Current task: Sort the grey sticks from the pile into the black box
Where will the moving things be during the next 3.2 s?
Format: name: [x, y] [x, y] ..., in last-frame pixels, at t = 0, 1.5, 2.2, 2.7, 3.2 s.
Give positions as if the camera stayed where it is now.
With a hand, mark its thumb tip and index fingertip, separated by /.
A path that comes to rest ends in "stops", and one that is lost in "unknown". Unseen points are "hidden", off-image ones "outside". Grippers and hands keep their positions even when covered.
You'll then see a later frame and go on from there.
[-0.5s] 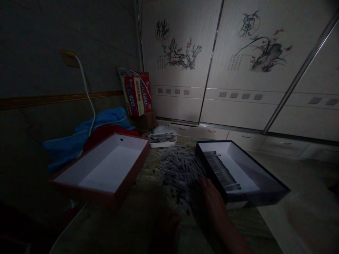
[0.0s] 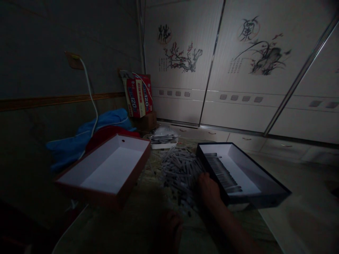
grey translucent stick: hidden [168, 206] [164, 203] [163, 203] [173, 212]
left hand: [180, 225]/[184, 224] [168, 207]/[172, 205] [168, 205]/[170, 205] [164, 206]/[168, 205] [174, 213]/[175, 207]

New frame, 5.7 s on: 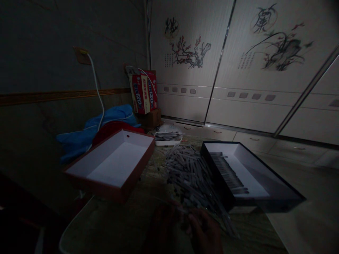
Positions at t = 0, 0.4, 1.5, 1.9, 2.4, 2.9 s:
right hand: [191, 214]/[188, 218] [190, 224]/[188, 215] [193, 223]/[187, 216] stops

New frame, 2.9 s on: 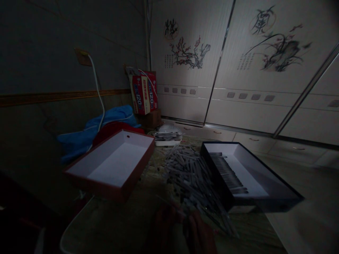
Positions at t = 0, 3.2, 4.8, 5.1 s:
grey translucent stick: [174, 207] hidden [186, 223] [188, 230]
right hand: [191, 220]/[184, 221] [201, 210]/[199, 200] [198, 228]/[194, 240] [202, 233]/[197, 248]

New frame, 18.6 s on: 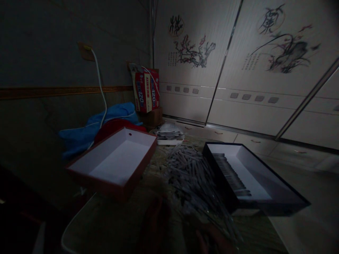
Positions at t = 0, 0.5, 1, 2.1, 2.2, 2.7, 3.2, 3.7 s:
grey translucent stick: [162, 198] [163, 197] [164, 197] [170, 198] [171, 199] [177, 204] stops
left hand: [164, 205]/[161, 200] [166, 202]/[167, 202] [157, 206]/[160, 197] [167, 202]/[167, 200] [170, 201]/[170, 200] [174, 202]/[174, 202] stops

